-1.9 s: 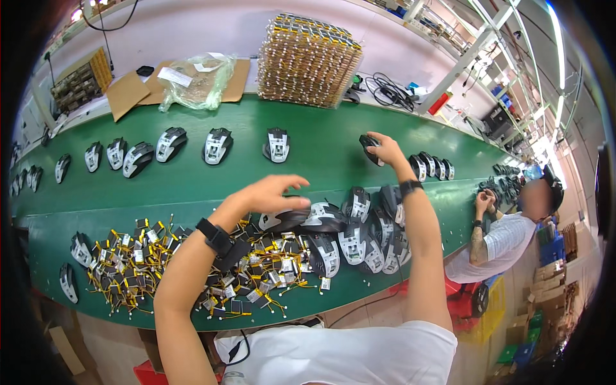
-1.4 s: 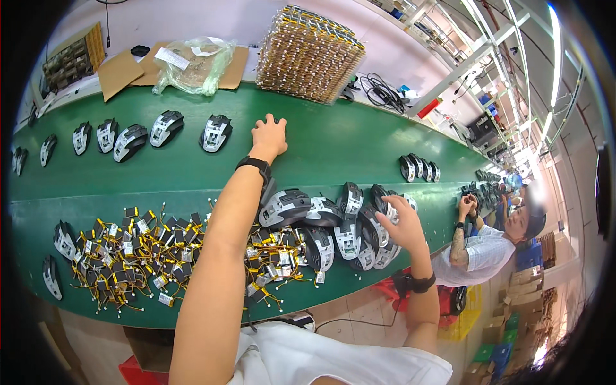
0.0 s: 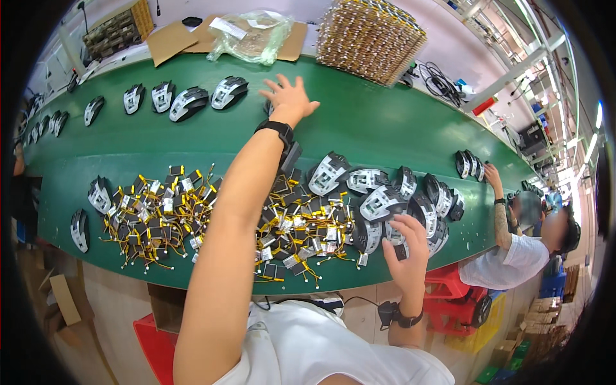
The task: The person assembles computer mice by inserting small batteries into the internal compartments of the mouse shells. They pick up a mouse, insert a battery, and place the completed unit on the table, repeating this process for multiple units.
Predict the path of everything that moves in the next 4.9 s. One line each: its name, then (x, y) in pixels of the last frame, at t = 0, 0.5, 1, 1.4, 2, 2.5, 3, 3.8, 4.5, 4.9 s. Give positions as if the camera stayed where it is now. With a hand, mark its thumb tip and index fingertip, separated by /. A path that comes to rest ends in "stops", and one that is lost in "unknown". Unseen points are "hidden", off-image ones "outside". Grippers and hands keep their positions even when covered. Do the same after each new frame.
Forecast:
black and silver mouse shell: (272, 106) (275, 115) (283, 219) (271, 215) (264, 225) (262, 233) (263, 228) (255, 231) (267, 236) (257, 221)
small battery with yellow tape and wires: hidden hidden hidden (291, 263) (291, 268) hidden hidden hidden hidden (323, 245)
left hand: (307, 104)/(297, 81) (273, 86)/(285, 96) (270, 199)/(279, 188) (277, 229)/(258, 189) (235, 230)/(259, 184) (243, 259)/(249, 193) (252, 255)/(246, 191) (233, 251)/(241, 193) (263, 267)/(249, 200) (223, 226)/(252, 189)
right hand: (387, 242)/(394, 225) (347, 231)/(348, 228) (312, 257)/(308, 257) (304, 257)/(306, 256) (303, 258)/(303, 259) (292, 251)/(298, 255) (285, 242)/(293, 248) (287, 251)/(279, 248) (287, 246)/(276, 245) (309, 256)/(316, 233)

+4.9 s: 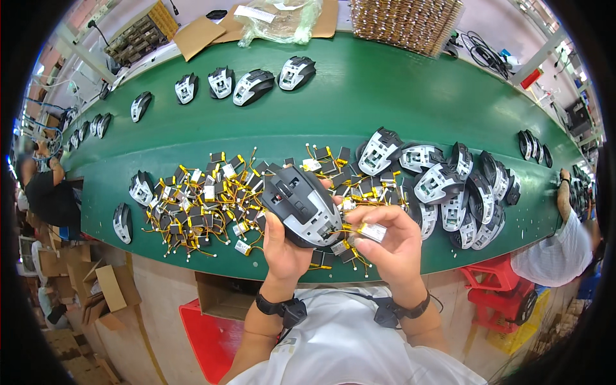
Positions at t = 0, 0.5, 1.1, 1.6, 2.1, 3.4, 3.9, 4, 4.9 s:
black and silver mouse shell: (301, 206) (300, 204) (307, 206) (314, 217) (307, 207) (300, 197) (312, 198) (310, 198) (302, 199)
small battery with yellow tape and wires: (372, 232) (336, 231) (322, 230) (326, 242) (323, 231) (321, 219) (329, 224) (329, 225) (313, 224)
left hand: (263, 213)/(296, 172) (256, 208)/(302, 172) (267, 196)/(313, 181) (279, 204)/(317, 192) (267, 204)/(305, 182) (257, 193)/(303, 171) (267, 191)/(317, 173) (266, 193)/(313, 173) (253, 196)/(301, 174)
right hand: (357, 244)/(365, 219) (344, 242)/(341, 228) (348, 249)/(333, 230) (336, 253)/(335, 245) (331, 239)/(338, 234) (325, 245)/(326, 227) (338, 243)/(334, 229) (336, 237)/(337, 226) (325, 249)/(320, 233)

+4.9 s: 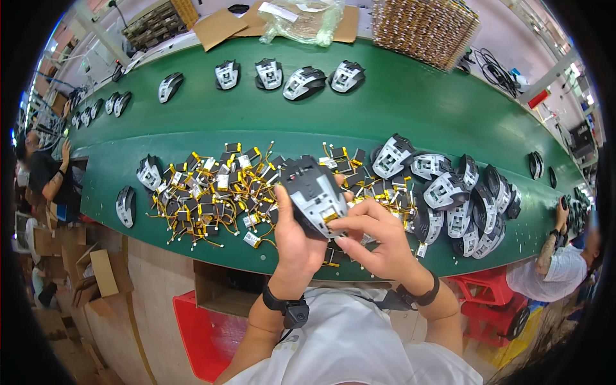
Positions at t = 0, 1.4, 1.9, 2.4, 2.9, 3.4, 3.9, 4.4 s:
black and silver mouse shell: (315, 196) (325, 198) (429, 108) stops
black and silver mouse shell: (346, 77) (346, 77) (346, 77) (388, 71) (334, 169) (275, 220) (307, 205) (305, 172)
small battery with yellow tape and wires: (330, 218) (346, 223) (439, 118) stops
small battery with yellow tape and wires: hidden hidden hidden hidden hidden hidden (392, 196) (370, 199)
left hand: (272, 186)/(321, 169) (287, 192)/(326, 173) (268, 208)/(270, 173) (235, 213)/(237, 190) (271, 173)/(287, 147) (249, 221)/(279, 180) (285, 210)/(311, 168) (317, 187)/(328, 153)
right hand: (339, 244)/(336, 227) (340, 226)/(332, 222) (431, 127)/(444, 134) (347, 79)/(358, 67) (297, 184)/(285, 152) (421, 233)/(422, 224) (399, 201)/(397, 192) (380, 193)/(368, 186)

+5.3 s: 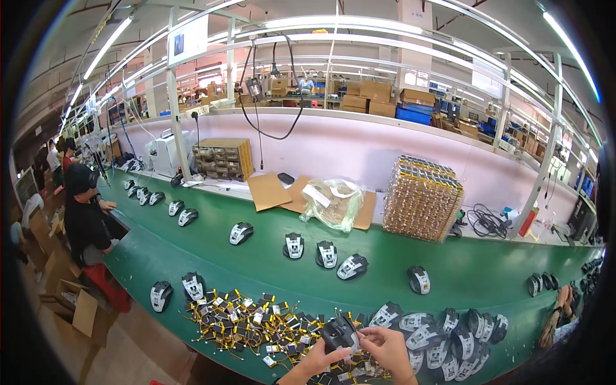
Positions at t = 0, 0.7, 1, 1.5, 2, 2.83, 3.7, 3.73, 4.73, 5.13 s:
black and silver mouse shell: (341, 336) (328, 332) (328, 323) (327, 327) (320, 332) (315, 353) (323, 347) (323, 346) (311, 341) (323, 335)
small battery with yellow tape and wires: hidden (364, 351) (359, 352) (350, 356) (344, 364) hidden hidden hidden hidden hidden
left hand: (348, 350)/(352, 330) (332, 335)/(340, 318) (323, 327)/(336, 315) (304, 325)/(322, 313) (303, 345)/(306, 310) (322, 378)/(291, 320) (326, 366)/(305, 316) (326, 366)/(305, 317) (346, 368)/(332, 327) (334, 365)/(319, 321)
right hand: (361, 342)/(362, 335) (370, 349)/(364, 347) (368, 349)/(366, 350) (350, 360)/(350, 356) (347, 362)/(345, 361) (342, 361)/(344, 361) (343, 361)/(346, 361) (342, 361)/(346, 361) (355, 358)/(357, 356) (349, 359)/(349, 359)

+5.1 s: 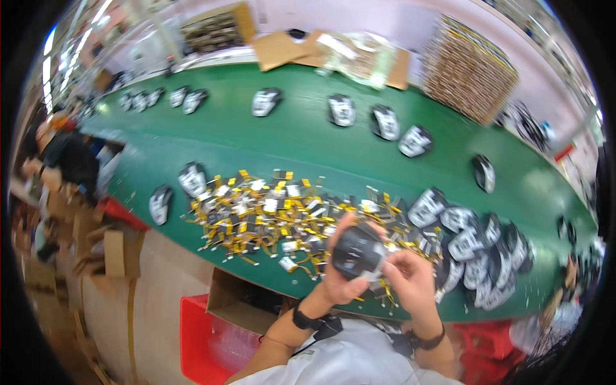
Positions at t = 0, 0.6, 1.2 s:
black and silver mouse shell: (359, 253) (351, 242) hidden
left hand: (367, 285)/(349, 213) (347, 264)/(338, 199) unknown
right hand: (384, 266)/(384, 265) (370, 266)/(369, 266) (368, 265)/(370, 264)

